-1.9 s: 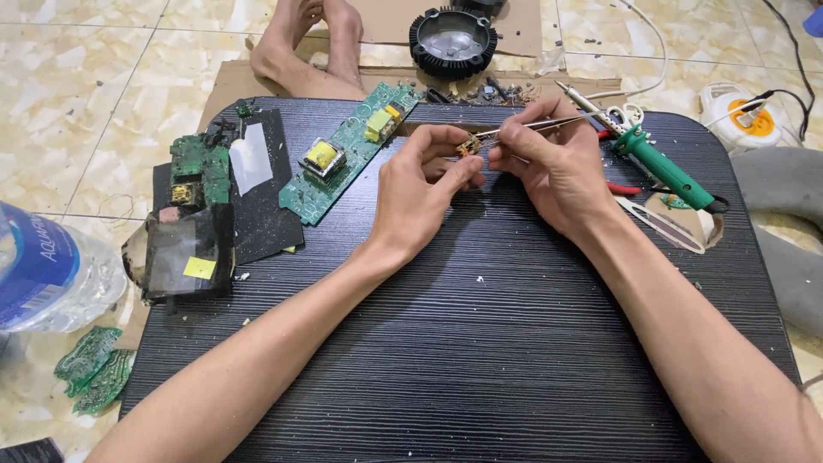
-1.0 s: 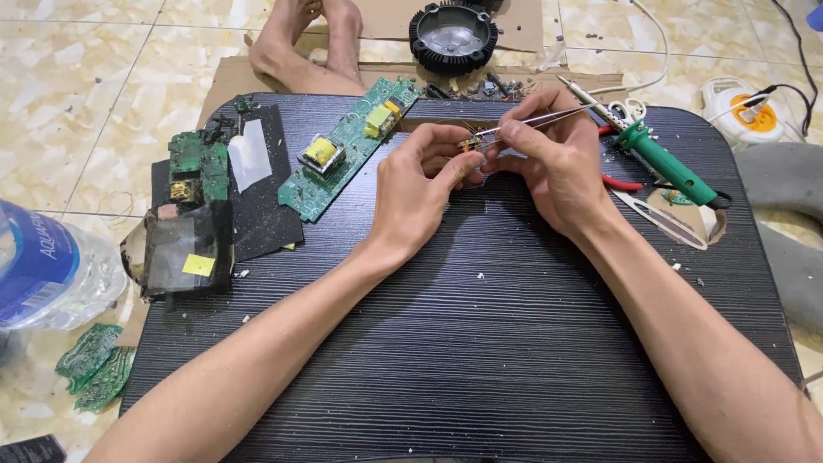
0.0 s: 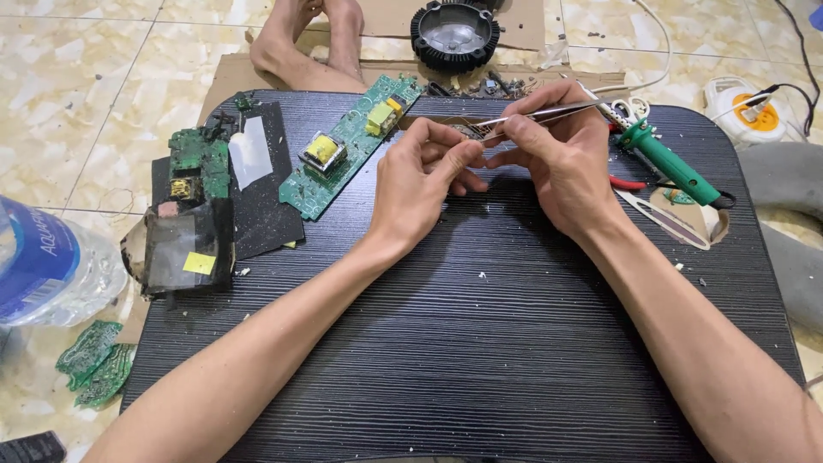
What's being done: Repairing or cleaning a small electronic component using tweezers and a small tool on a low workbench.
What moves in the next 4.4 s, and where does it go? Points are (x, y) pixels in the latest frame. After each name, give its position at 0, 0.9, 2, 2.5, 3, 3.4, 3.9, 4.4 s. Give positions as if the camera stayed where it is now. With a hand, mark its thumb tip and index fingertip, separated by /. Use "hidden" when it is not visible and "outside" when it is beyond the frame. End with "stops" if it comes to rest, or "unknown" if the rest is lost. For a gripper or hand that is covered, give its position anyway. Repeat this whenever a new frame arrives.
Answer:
curved-tip metal tweezers: (538, 114) (543, 124) (545, 118) (543, 118) (542, 122) (539, 123) (550, 117) (546, 132)
left hand: (479, 151)/(466, 147) (472, 149)/(469, 123) (464, 150)/(471, 121) (471, 158)/(473, 132) (463, 146)/(468, 125) (462, 138)/(468, 124) stops
right hand: (509, 125)/(520, 109) (525, 127)/(519, 119) (505, 127)/(519, 108) (501, 139)/(512, 116) (502, 138)/(518, 119) (507, 135)/(522, 117) (524, 119)/(538, 104) (537, 154)/(530, 133)

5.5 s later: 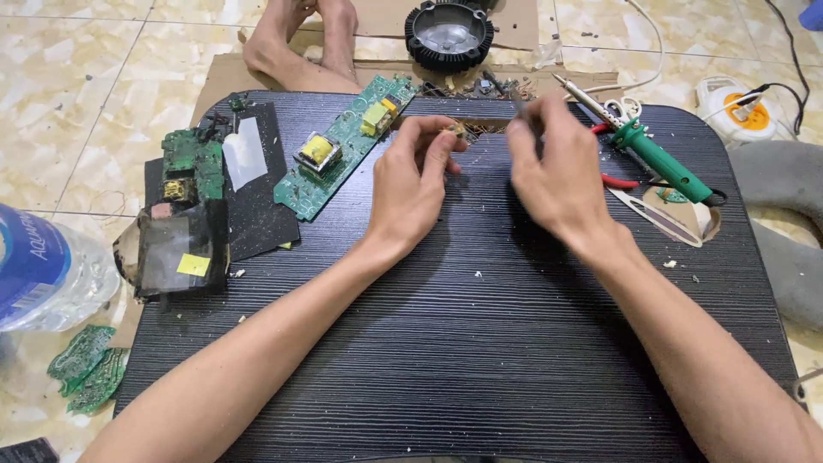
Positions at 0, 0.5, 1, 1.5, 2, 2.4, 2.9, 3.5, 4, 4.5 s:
small copper-wound transformer component: (457, 131) (439, 121) (442, 124) (445, 127) (448, 127) (453, 129) (455, 128) (466, 133) (473, 141) (472, 138)
curved-tip metal tweezers: (521, 109) (494, 182) (498, 239) stops
red-handled needle-nose pliers: (606, 159) (606, 159) (552, 149) (542, 134) (562, 117) (539, 137) (506, 168) (507, 159) stops
left hand: (448, 134)/(456, 128) (429, 125)/(436, 119) (435, 128)/(440, 122) (439, 133)/(445, 122) (442, 133)/(447, 123) (447, 137)/(451, 121) (452, 136)/(450, 118) (464, 144)/(466, 119) (469, 150)/(479, 128) (468, 150)/(475, 128)
right hand: (516, 125)/(515, 123) (497, 182)/(492, 167) (547, 158)/(546, 140) (538, 139)/(536, 122) (560, 115)/(560, 97) (528, 143)/(526, 119) (518, 140)/(488, 164) (520, 124)/(495, 148) (520, 123)/(486, 156) (517, 119)/(483, 160)

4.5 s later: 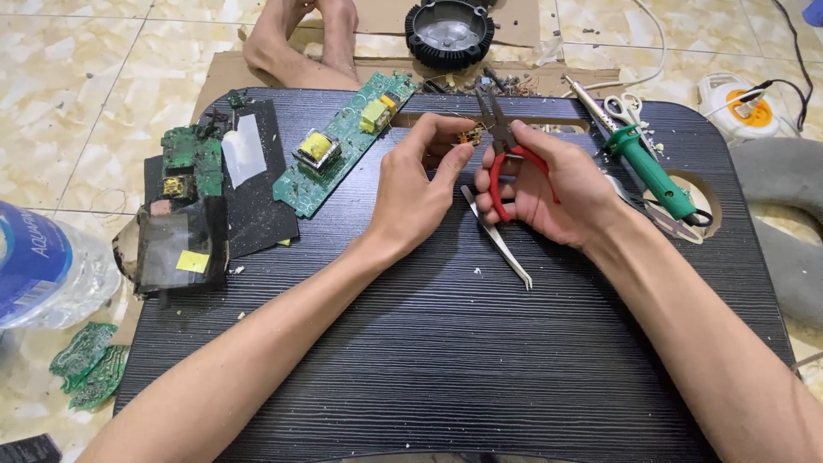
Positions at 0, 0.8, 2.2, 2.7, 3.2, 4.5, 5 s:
small copper-wound transformer component: (471, 135) (469, 136) (448, 139) (448, 137) hidden (453, 121) (428, 111)
red-handled needle-nose pliers: (507, 149) (505, 146) (515, 133) (520, 128) (534, 147) (588, 155) (588, 155)
left hand: (466, 146)/(474, 124) (465, 145)/(471, 124) (472, 137)/(471, 140) (468, 133)/(467, 136) (460, 130)/(465, 131) (456, 127)/(456, 107) (428, 112)/(429, 105)
right hand: (515, 115)/(481, 156) (520, 111)/(492, 160) (530, 106)/(504, 163) (528, 118)/(515, 148) (502, 135)/(548, 178) (473, 179)/(489, 151) (523, 113)/(515, 130)

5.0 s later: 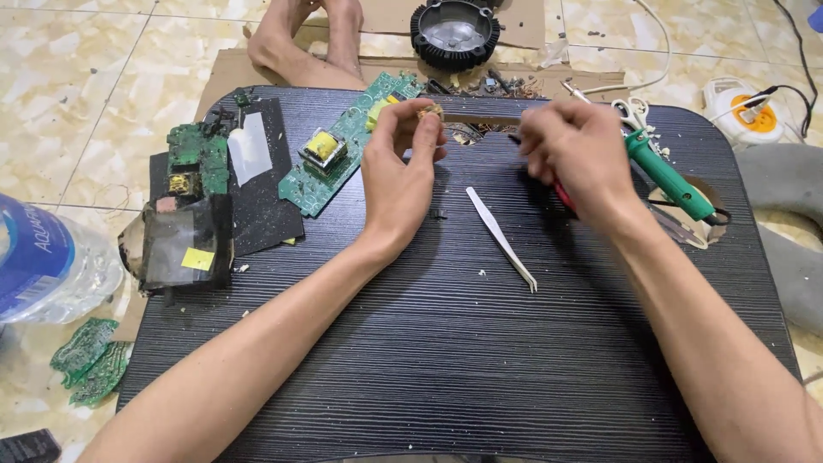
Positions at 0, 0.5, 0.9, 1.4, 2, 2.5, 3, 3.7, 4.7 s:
small copper-wound transformer component: (432, 112) (429, 112) (440, 114) (451, 126) (468, 135) (473, 134) (472, 136) (469, 131) (457, 127)
curved-tip metal tweezers: (502, 238) (502, 238) (502, 238) (502, 238) (502, 238) (502, 238) (502, 238) (502, 238) (480, 167)
left hand: (432, 113)/(433, 106) (434, 117)/(424, 106) (444, 121)/(439, 110) (452, 128)/(448, 124) (467, 145)/(469, 122) (474, 142)/(475, 118) (477, 148)/(475, 123) (475, 143)/(473, 117) (457, 135)/(459, 113)
right hand: (528, 114)/(519, 131) (472, 147)/(462, 109) (488, 121)/(483, 118) (527, 79)/(546, 54) (491, 131)/(484, 124) (498, 133)/(492, 123) (490, 135)/(480, 133) (488, 140)/(479, 126) (488, 176)/(482, 152)

